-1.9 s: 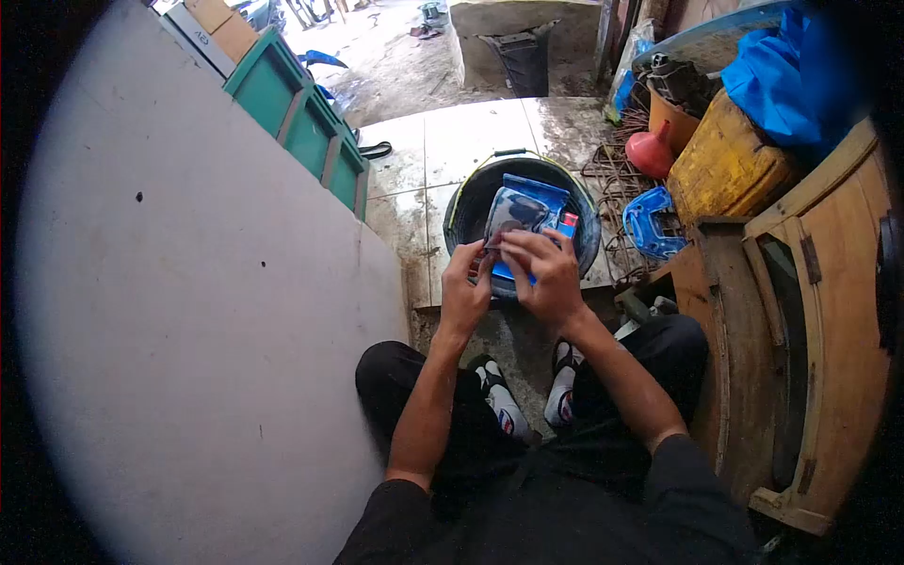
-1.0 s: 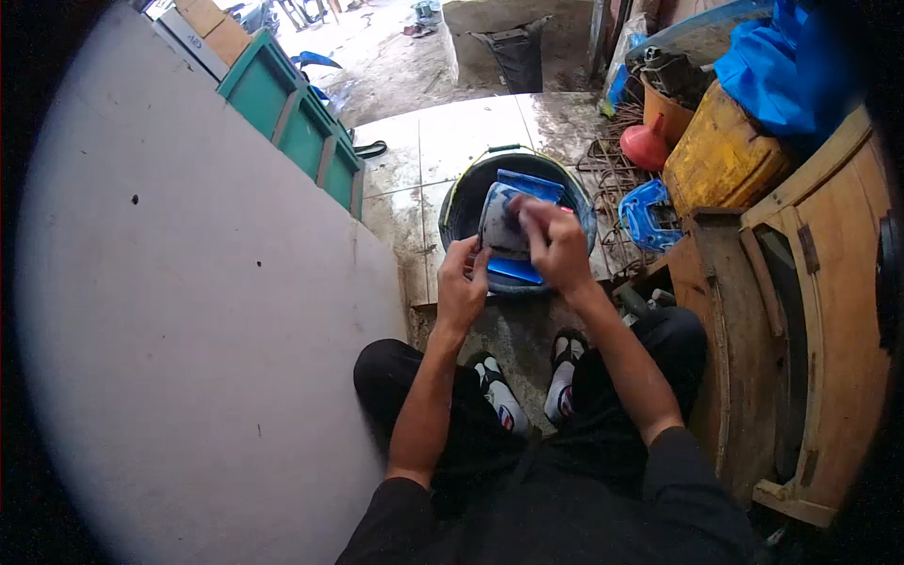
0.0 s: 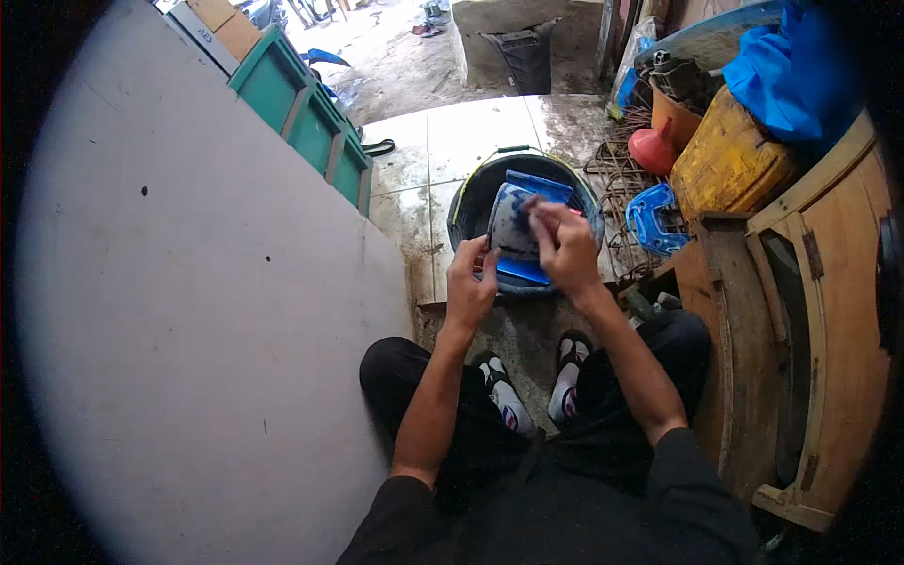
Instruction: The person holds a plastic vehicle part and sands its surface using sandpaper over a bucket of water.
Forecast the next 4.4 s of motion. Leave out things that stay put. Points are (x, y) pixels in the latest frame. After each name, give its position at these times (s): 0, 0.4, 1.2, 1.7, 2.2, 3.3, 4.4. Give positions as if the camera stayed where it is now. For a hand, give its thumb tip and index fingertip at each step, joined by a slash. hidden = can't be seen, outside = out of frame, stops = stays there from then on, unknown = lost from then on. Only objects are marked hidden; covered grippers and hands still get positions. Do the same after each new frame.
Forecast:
small piece of sandpaper: (530, 206) (508, 231) (517, 200) (523, 190) (519, 197) (495, 206) (508, 197)
right hand: (533, 220)/(531, 214) (518, 243)/(516, 234) (523, 229)/(518, 204) (525, 219)/(519, 190) (520, 226)/(516, 204) (503, 237)/(490, 209) (511, 230)/(505, 206)

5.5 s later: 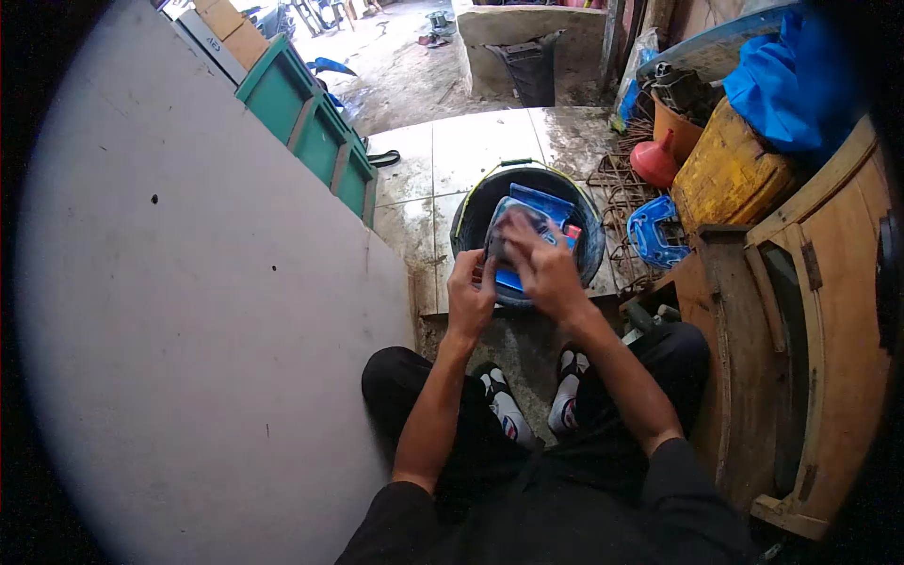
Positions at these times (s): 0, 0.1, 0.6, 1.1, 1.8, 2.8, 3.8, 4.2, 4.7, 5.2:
small piece of sandpaper: (508, 223) (510, 219) (506, 226) (524, 211) (506, 236) (512, 220) (524, 211) (524, 215) (516, 215) (506, 231)
right hand: (511, 250)/(503, 228) (513, 248)/(506, 226) (516, 246)/(509, 225) (522, 236)/(518, 215) (512, 257)/(506, 237) (513, 249)/(508, 219) (525, 235)/(519, 213) (524, 242)/(518, 220) (523, 245)/(513, 218) (518, 250)/(508, 229)

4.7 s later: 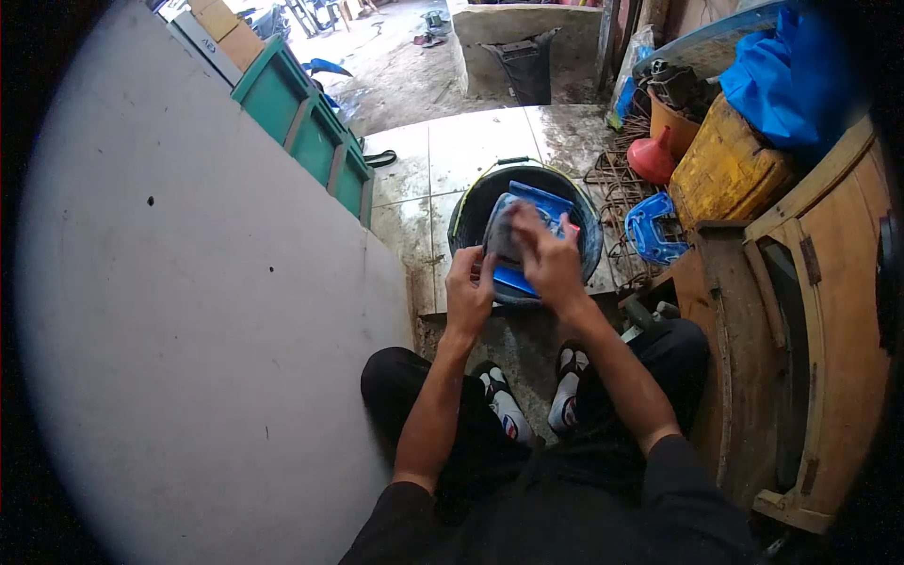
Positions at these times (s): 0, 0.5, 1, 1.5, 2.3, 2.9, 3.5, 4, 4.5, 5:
small piece of sandpaper: (514, 213) (504, 229) (514, 216) (522, 210) (509, 217) (506, 218) (524, 206) (507, 226) (511, 220) (531, 202)
right hand: (521, 243)/(511, 216) (517, 248)/(506, 227) (524, 238)/(513, 213) (526, 233)/(519, 207) (513, 244)/(503, 222) (513, 245)/(500, 221) (527, 228)/(522, 210) (514, 255)/(505, 236) (516, 245)/(507, 220) (530, 225)/(526, 203)

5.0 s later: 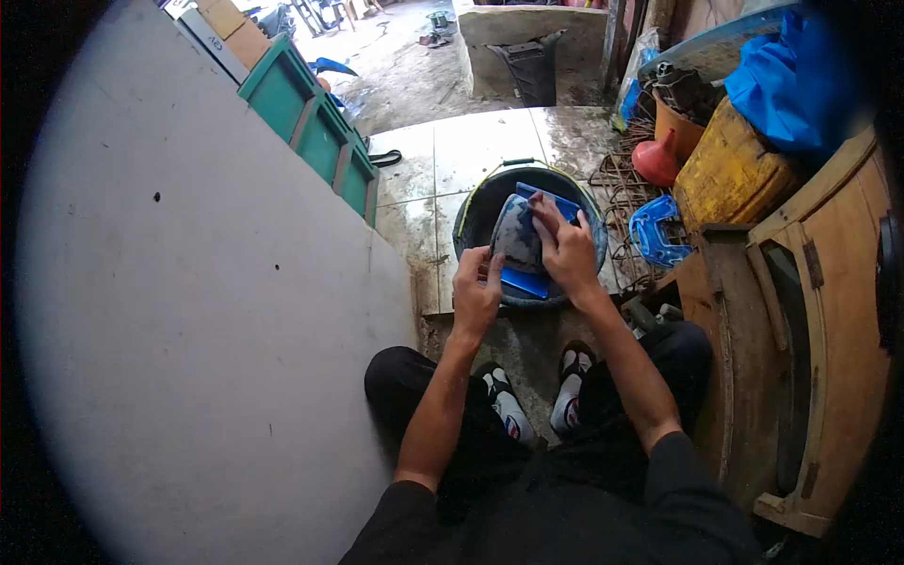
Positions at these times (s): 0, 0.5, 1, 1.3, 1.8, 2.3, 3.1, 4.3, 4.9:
small piece of sandpaper: (537, 203) (527, 209) (502, 237) (504, 234) (512, 225) (527, 210) (516, 216) (513, 208) (522, 202)
right hand: (536, 226)/(532, 204) (531, 241)/(522, 219) (509, 269)/(493, 244) (513, 264)/(499, 242) (516, 254)/(502, 231) (530, 246)/(517, 223) (520, 247)/(509, 226) (516, 242)/(503, 214) (524, 227)/(518, 202)

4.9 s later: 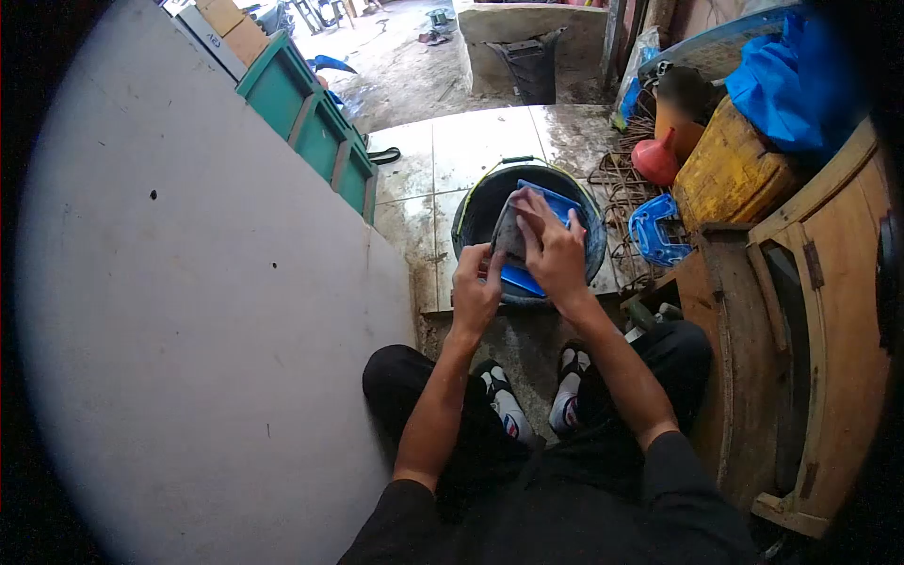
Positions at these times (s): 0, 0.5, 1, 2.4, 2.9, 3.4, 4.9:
small piece of sandpaper: (521, 201) (520, 214) (526, 210) (534, 207) (543, 203) (544, 203) (545, 214)
right hand: (524, 225)/(518, 200) (522, 240)/(515, 221) (531, 228)/(525, 210) (544, 218)/(535, 200) (547, 214)/(538, 202) (550, 213)/(542, 201) (545, 225)/(543, 210)

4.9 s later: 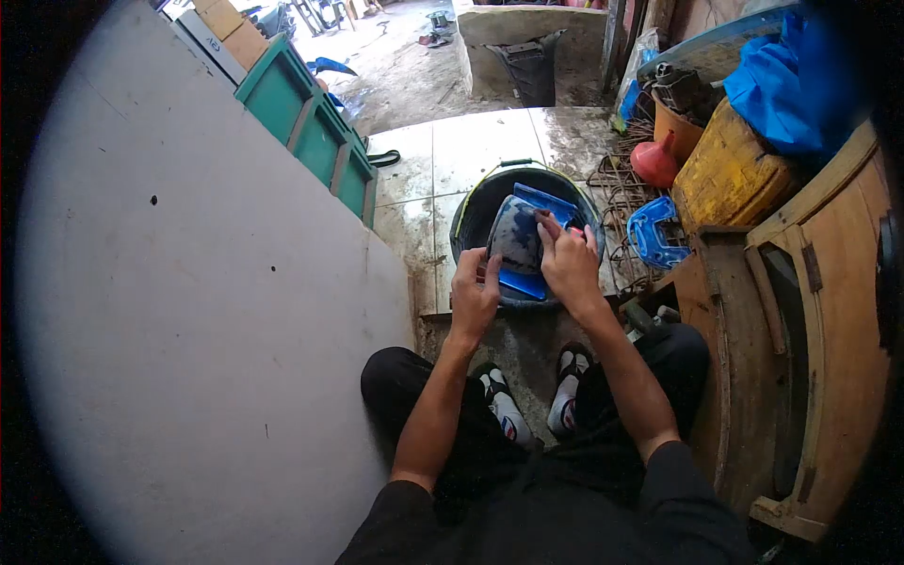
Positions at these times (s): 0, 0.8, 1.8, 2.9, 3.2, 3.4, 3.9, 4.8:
right hand: (541, 229)/(540, 213) (547, 230)/(550, 225) (538, 251)/(546, 232) (537, 244)/(548, 222) (528, 254)/(530, 232) (525, 247)/(524, 222) (539, 234)/(540, 212) (547, 241)/(546, 219)

